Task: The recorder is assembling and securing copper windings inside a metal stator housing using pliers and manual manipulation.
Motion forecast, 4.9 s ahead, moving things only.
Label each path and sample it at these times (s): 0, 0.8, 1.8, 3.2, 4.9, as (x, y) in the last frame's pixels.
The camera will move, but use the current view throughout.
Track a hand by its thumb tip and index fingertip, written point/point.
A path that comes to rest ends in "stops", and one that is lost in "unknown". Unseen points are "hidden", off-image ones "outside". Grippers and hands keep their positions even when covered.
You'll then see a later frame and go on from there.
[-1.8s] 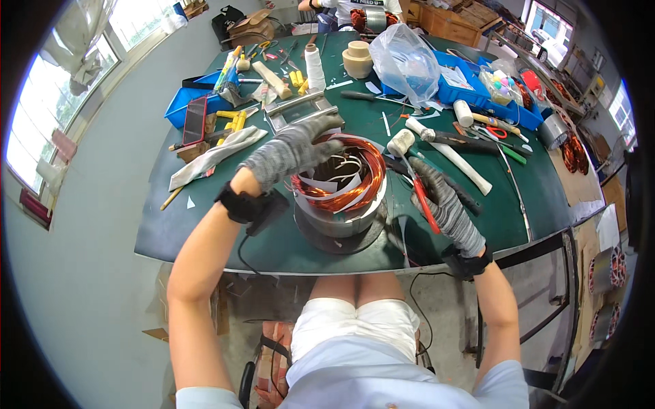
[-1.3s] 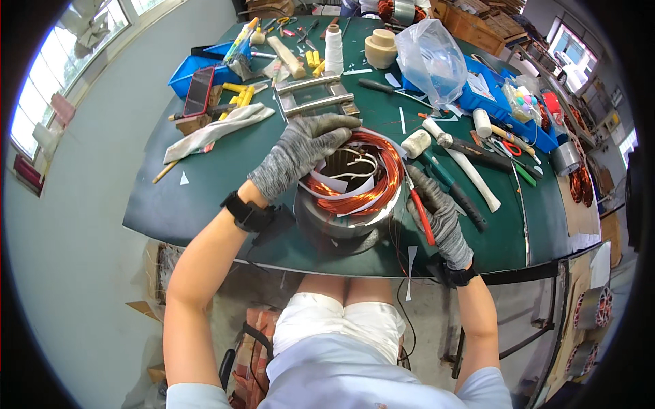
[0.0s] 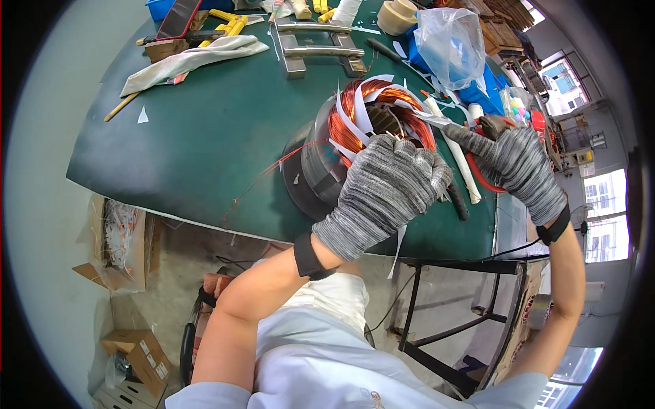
metal stator with copper windings: (368, 143) (369, 147) (378, 155) (365, 145) (357, 150)
red-handled scissors: (463, 141) (457, 145) (432, 196) (460, 133) (411, 177)
left hand: (421, 184)/(432, 169) (418, 192)/(428, 173) (348, 58)/(350, 29) (422, 189)/(431, 163) (374, 93)/(371, 87)
right hand: (481, 142)/(451, 125) (475, 157)/(446, 132) (422, 199)/(431, 162) (473, 147)/(447, 123) (405, 181)/(409, 149)

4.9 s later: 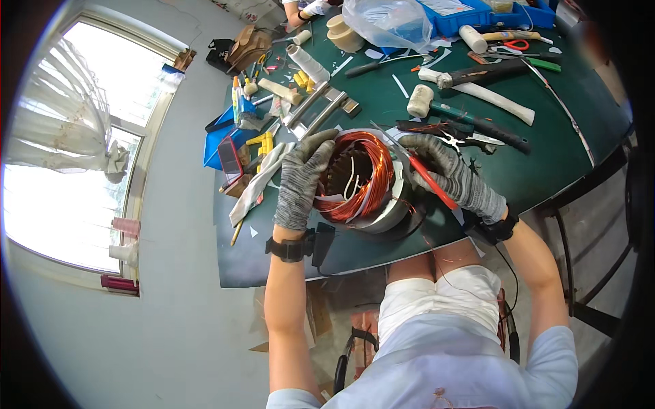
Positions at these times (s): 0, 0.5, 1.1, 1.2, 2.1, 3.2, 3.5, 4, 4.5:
metal stator with copper windings: (360, 182) (358, 181) (352, 171) (350, 170) (357, 172) (374, 191) (369, 180) (377, 179) (379, 178)
red-handled scissors: (418, 167) (409, 149) (425, 148) (422, 146) (396, 121) (494, 193) (496, 206) (417, 239) (417, 238)
left hand: (330, 145)/(336, 136) (334, 145)/(338, 133) (408, 175)/(391, 156) (404, 168)/(391, 147) (420, 169)/(409, 145) (399, 220)/(394, 210) (389, 220)/(380, 191) (414, 202)/(396, 184) (417, 205)/(400, 182)
right hand: (411, 176)/(401, 146) (413, 155)/(389, 131) (440, 159)/(405, 134) (434, 149)/(398, 127) (397, 117)/(373, 123) (491, 209)/(499, 179) (497, 197)/(492, 192) (411, 246)/(426, 209) (417, 237)/(423, 205)

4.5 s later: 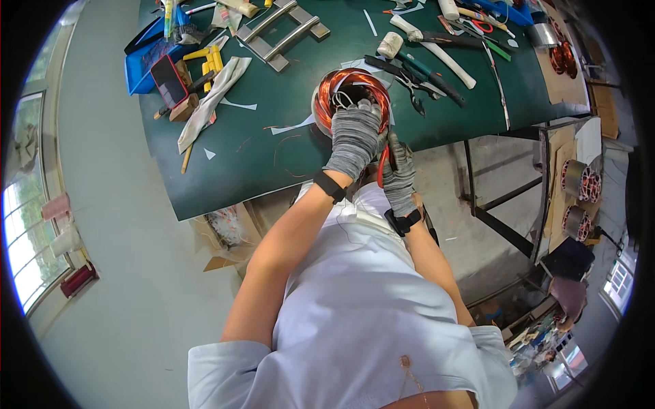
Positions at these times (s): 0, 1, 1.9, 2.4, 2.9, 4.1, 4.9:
red-handled scissors: (385, 155) (419, 97) (388, 104) (422, 135) (401, 121) (425, 111) (398, 103)
left hand: (385, 131)/(371, 110) (393, 136)/(383, 117) (393, 133)/(381, 115) (368, 118)/(355, 101) (351, 77)/(353, 69) (403, 126)/(388, 120) (399, 126)/(391, 120)
right hand: (383, 154)/(392, 133) (420, 107)/(412, 95) (403, 101)/(384, 89) (416, 144)/(427, 117) (393, 121)/(399, 101) (437, 119)/(416, 102) (414, 99)/(394, 89)

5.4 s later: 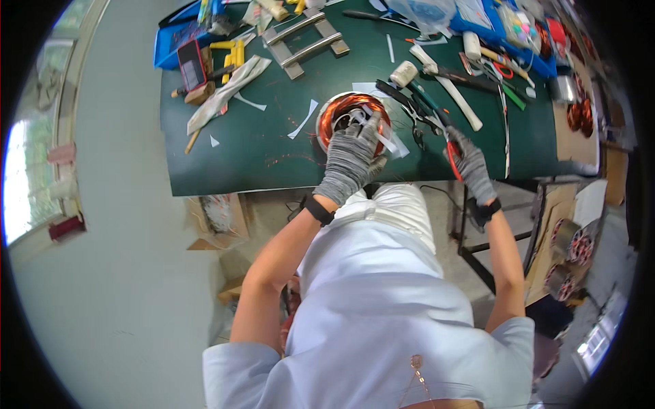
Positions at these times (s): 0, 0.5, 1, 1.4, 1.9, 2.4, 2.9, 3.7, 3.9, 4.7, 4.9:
red-handled scissors: (450, 150) (464, 115) stops
white insulation paper strip: (385, 141) (385, 141) (278, 113) (260, 126) stops
left hand: (381, 159)/(375, 125) (321, 132)/(299, 120) (336, 118)/(325, 120) (245, 165)/(226, 160) (310, 143)/(305, 135) (328, 144)/(326, 148) (339, 149)/(339, 150) (352, 135)/(331, 124) (392, 157)/(384, 141) (351, 106)/(343, 102) (366, 99)/(355, 92)
right hand: (446, 151)/(448, 129) (432, 139)/(431, 122) (422, 166)/(419, 155) (436, 162)/(432, 153) (392, 118)/(389, 108) (360, 125)/(358, 109) (374, 156)/(368, 143) (357, 127)/(360, 118) (347, 78)/(355, 88) (390, 109)/(376, 85) (392, 95)/(381, 72)

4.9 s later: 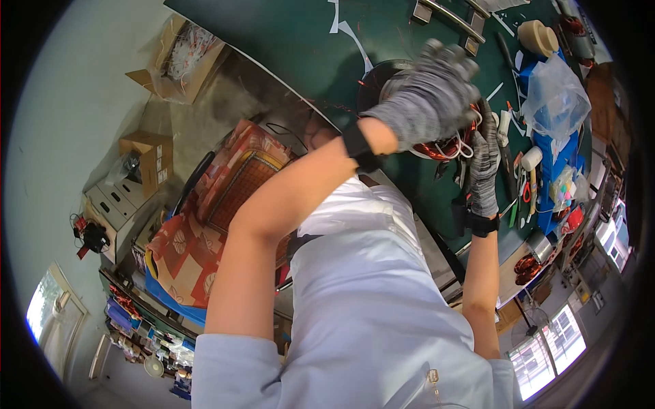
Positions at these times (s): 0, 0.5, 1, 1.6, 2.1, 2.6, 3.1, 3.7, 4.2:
left hand: (470, 114)/(463, 95) (446, 111)/(444, 100) (459, 115)/(452, 107) (438, 98)/(451, 85) (420, 101)/(447, 71) (420, 90)/(438, 72) (423, 82)/(427, 67) (423, 88)/(440, 80) (451, 126)/(451, 115)
right hand: (476, 130)/(483, 105) (473, 123)/(478, 96) (462, 129)/(470, 103) (448, 118)/(464, 98) (463, 111)/(463, 102) (458, 110)/(459, 101) (464, 106)/(474, 96) (466, 107)/(467, 97) (478, 109)/(481, 99)

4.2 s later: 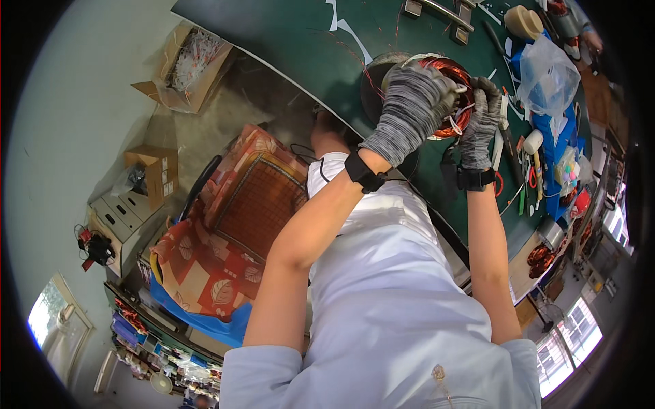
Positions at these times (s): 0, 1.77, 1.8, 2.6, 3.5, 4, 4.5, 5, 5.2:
left hand: (453, 104)/(451, 93) (430, 65)/(429, 46) (430, 67)/(429, 47) (417, 130)/(413, 114) (437, 103)/(435, 92) (462, 133)/(458, 120) (457, 92)/(449, 83) (429, 78)/(432, 61) (424, 65)/(426, 59)
right hand: (477, 90)/(478, 81) (457, 85)/(459, 81) (457, 85)/(457, 80) (463, 87)/(461, 80) (475, 83)/(476, 76) (476, 84)/(477, 75) (475, 89)/(475, 79) (439, 88)/(453, 77) (450, 83)/(451, 78)

